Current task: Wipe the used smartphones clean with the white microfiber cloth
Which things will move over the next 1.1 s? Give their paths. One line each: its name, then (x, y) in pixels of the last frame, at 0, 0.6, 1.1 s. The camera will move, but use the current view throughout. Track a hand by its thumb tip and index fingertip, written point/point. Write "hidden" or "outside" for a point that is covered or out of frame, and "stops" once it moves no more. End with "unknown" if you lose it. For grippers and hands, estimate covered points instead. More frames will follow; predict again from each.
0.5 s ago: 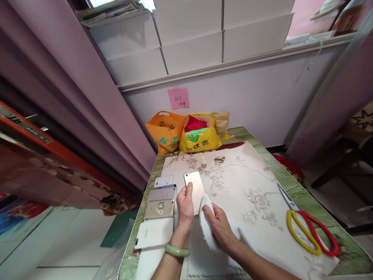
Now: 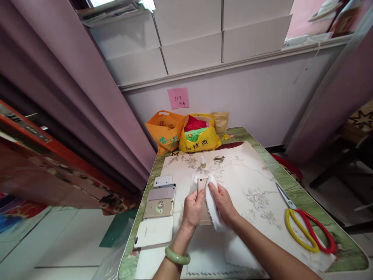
rose-gold smartphone: (203, 201) (196, 189) (181, 201)
white microfiber cloth: (216, 210) (211, 208) (223, 207)
left hand: (204, 191)/(204, 200) (193, 183)/(194, 186) (188, 188)/(177, 187)
right hand: (211, 184)/(207, 188) (205, 202)/(208, 207) (219, 191)/(220, 196)

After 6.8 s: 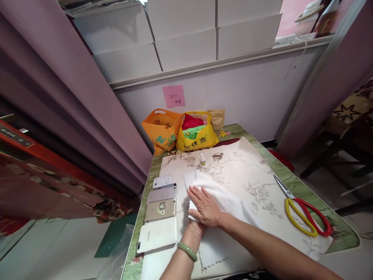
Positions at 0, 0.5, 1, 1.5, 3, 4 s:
white microfiber cloth: (219, 200) (222, 200) (226, 202) (228, 207) (224, 205) (223, 204)
right hand: (189, 213)/(187, 191) (196, 203)/(196, 186) (204, 206)/(203, 189) (216, 189)/(212, 187) (204, 207)/(200, 202) (208, 205)/(202, 204)

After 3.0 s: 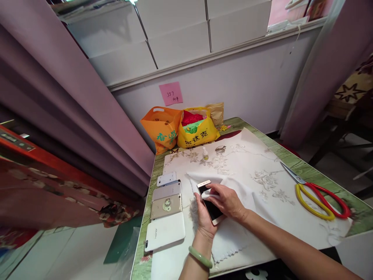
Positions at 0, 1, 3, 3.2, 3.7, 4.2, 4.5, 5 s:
rose-gold smartphone: (212, 203) (213, 202) hidden (216, 207) (218, 207) (219, 212) (213, 205) (210, 203)
right hand: (209, 197)/(205, 193) (214, 196)/(207, 196) (212, 206)/(206, 202) (209, 188)/(205, 186) (210, 185)/(206, 173) (212, 194)/(212, 177) (210, 180)/(205, 182) (215, 180)/(212, 184)

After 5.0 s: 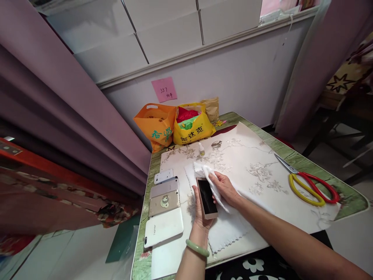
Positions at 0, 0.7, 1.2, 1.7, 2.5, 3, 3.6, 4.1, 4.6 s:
white microfiber cloth: (221, 191) (236, 180) (220, 197) (226, 189) (230, 190) (229, 190) (222, 180) (226, 185) (216, 188)
right hand: (210, 174)/(208, 179) (238, 156)/(234, 162) (210, 184)/(203, 176) (189, 196)/(188, 177) (212, 204)/(206, 183) (201, 204)/(193, 186) (194, 173)/(194, 162) (210, 190)/(204, 176) (190, 198)/(182, 182)

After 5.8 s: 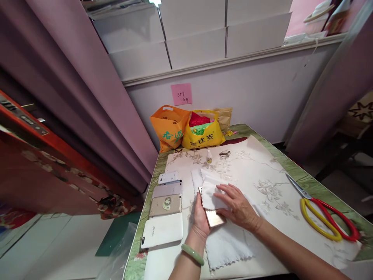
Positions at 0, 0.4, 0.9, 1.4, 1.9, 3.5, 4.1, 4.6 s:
white microfiber cloth: (226, 197) (230, 200) (241, 198) (227, 197) (230, 197) (228, 201) (229, 189) (232, 194)
left hand: (203, 191)/(214, 189) (203, 191)/(216, 188) (202, 192)/(211, 187) (203, 192)/(216, 192) (201, 191)/(215, 186) (196, 194)/(205, 186) (200, 190)/(208, 185) (201, 190)/(212, 187)
right hand: (219, 207)/(215, 194) (228, 190)/(226, 188) (236, 174)/(236, 179) (217, 196)/(216, 202) (193, 193)/(195, 176) (189, 210)/(187, 188) (211, 174)/(213, 164) (217, 190)/(215, 188)

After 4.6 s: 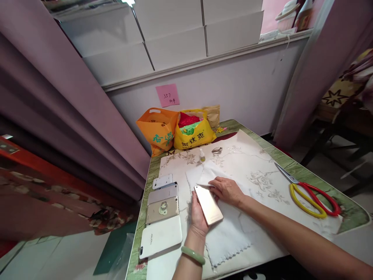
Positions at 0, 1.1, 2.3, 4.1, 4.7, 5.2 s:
left hand: (196, 190)/(207, 186) (195, 193)/(199, 185) (198, 194)/(207, 187) unknown
right hand: (212, 188)/(210, 186) (196, 212)/(192, 190) (192, 203)/(189, 186) (222, 208)/(216, 203) (206, 201)/(207, 201) (236, 178)/(230, 159)

